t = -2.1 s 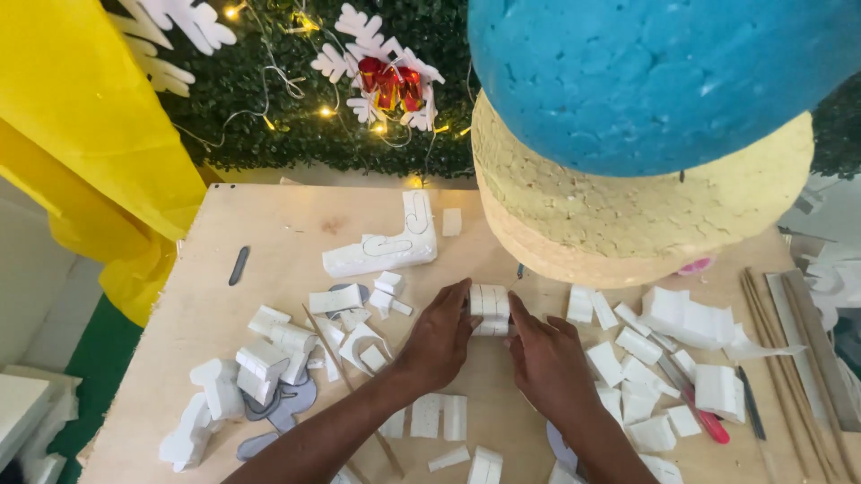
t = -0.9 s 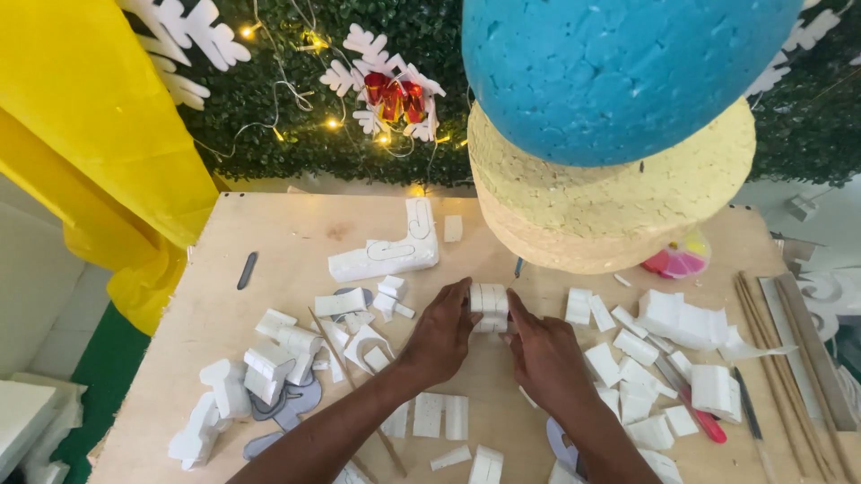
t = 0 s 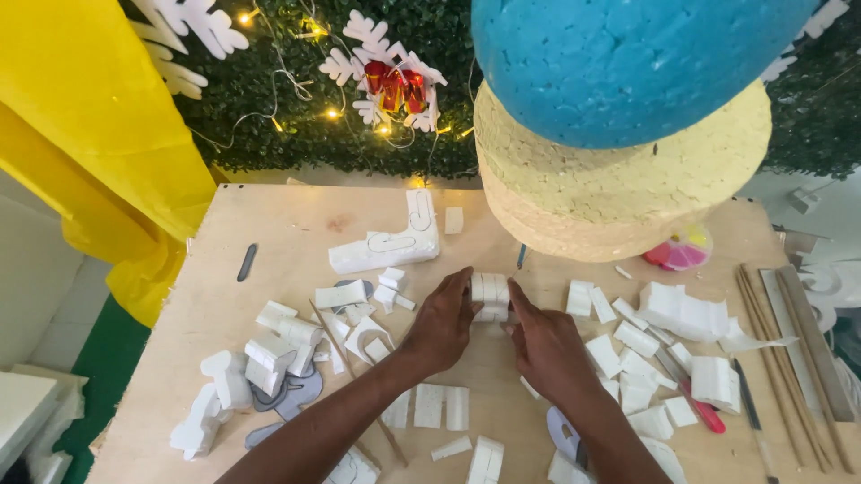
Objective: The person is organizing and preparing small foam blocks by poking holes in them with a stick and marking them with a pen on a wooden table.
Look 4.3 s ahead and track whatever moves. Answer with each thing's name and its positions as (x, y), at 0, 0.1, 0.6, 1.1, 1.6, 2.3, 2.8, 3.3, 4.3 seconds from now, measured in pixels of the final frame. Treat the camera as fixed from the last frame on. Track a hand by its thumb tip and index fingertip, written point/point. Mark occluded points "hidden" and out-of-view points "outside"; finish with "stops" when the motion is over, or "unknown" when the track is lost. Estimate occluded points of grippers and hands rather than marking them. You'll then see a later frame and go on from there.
left hand: (477, 305)/(471, 270) (477, 305)/(472, 271) (476, 300)/(468, 271) (475, 298)/(468, 269) (476, 297)/(468, 268) (476, 293)/(468, 265) (474, 291)/(468, 263) (476, 287)/(468, 260) (476, 281)/(471, 253)
right hand: (515, 332)/(509, 280) (518, 332)/(507, 282) (517, 330)/(509, 285) (517, 324)/(508, 280) (518, 325)/(509, 279) (520, 323)/(509, 277) (520, 321)/(509, 275) stops

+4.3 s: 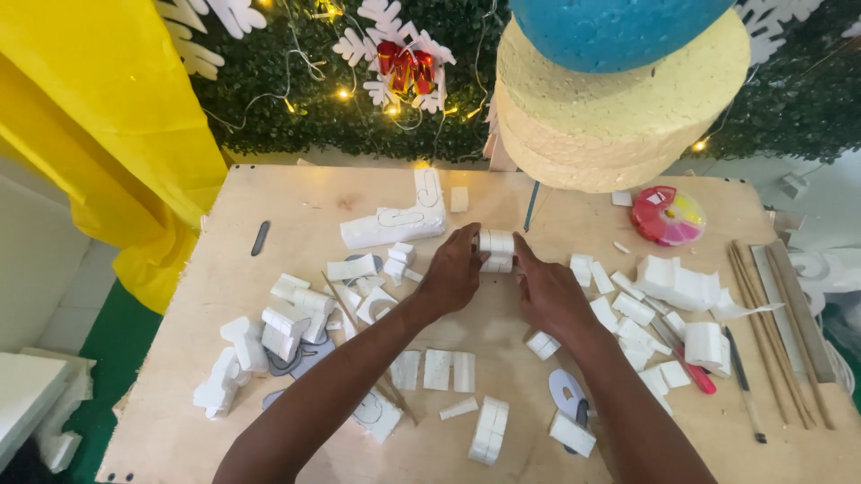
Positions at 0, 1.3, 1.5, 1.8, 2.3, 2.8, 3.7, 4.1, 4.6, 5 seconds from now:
white foam block with pen lines: (494, 250) (471, 266) (473, 273) (475, 288) (482, 310) (505, 313) stops
thin white foam cutout slice: hidden (548, 236) (555, 239) (563, 240) (572, 245) stops
left hand: (483, 253)/(478, 227) (453, 279)/(461, 245) (449, 286)/(458, 256) (449, 304)/(460, 271) (465, 327)/(474, 299) (495, 329)/(496, 306) (497, 326)/(504, 300) (496, 325)/(503, 308) (496, 324)/(502, 309) (500, 333)/(490, 291)
right hand: (525, 281)/(515, 239) (569, 265)/(560, 220) (571, 269)/(565, 224) (577, 268)/(574, 224) (580, 279)/(583, 234) (520, 342)/(519, 312) (529, 327)/(521, 305) (527, 325)/(516, 305) (519, 333)/(521, 299) (526, 334)/(519, 297)

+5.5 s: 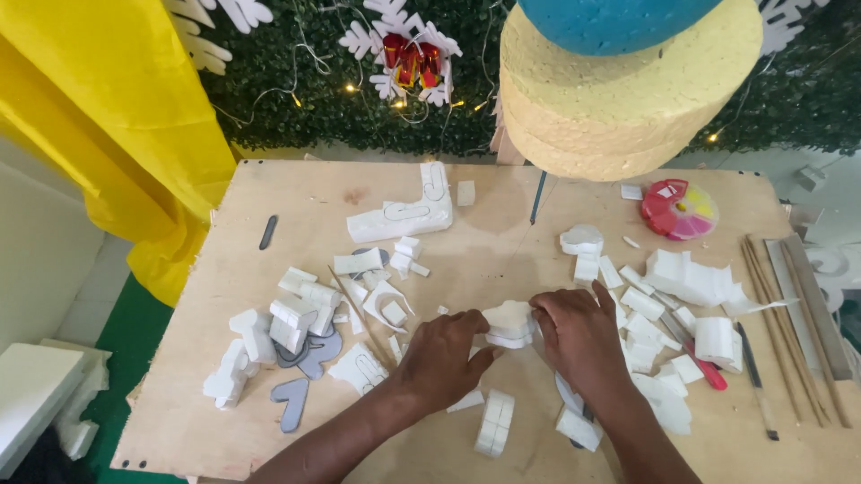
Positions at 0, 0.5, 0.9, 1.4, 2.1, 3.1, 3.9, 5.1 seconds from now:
white foam block with pen lines: (509, 323) (494, 312) (501, 312) (512, 315) (512, 304) (510, 297) stops
left hand: (497, 350)/(482, 334) (477, 330)/(474, 332) (496, 328)/(482, 297) (503, 331)/(499, 303) (496, 317)/(500, 286) (495, 311)/(500, 283) (495, 309)/(498, 279) (495, 307)/(498, 276)
right hand: (543, 314)/(535, 310) (538, 317)/(526, 300) (520, 333)/(522, 319) (527, 334)/(533, 319) (529, 324)/(525, 302) (529, 317)/(521, 294) stops

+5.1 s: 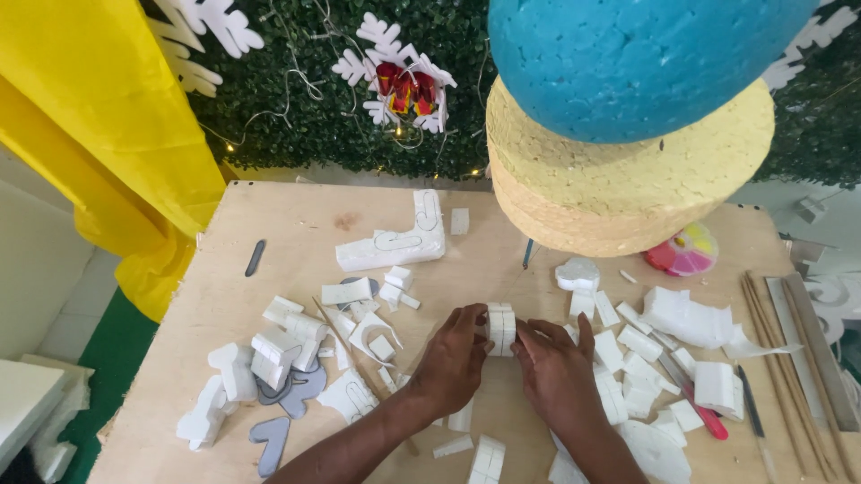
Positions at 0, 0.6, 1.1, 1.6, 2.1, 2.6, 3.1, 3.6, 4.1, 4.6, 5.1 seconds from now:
white foam block with pen lines: (500, 329) (500, 327) (500, 325) (500, 323) (500, 321) (500, 319) (500, 317) (499, 317) (498, 314) stops
left hand: (485, 345)/(489, 312) (484, 342)/(489, 311) (484, 341)/(489, 310) (484, 338)/(488, 307) (485, 336)/(487, 306) (483, 335)/(487, 305) (479, 335)/(486, 302) (478, 334)/(486, 299) (477, 333)/(485, 297) (476, 333)/(487, 297) (484, 322)/(484, 294)
right hand: (520, 350)/(512, 325) (521, 347)/(511, 322) (522, 345)/(512, 320) (522, 343)/(513, 318) (521, 342)/(514, 318) (522, 339)/(512, 314) (521, 338)/(512, 313) (523, 335)/(512, 314) (523, 332)/(510, 313) (523, 329)/(509, 311) (518, 322)/(508, 303)

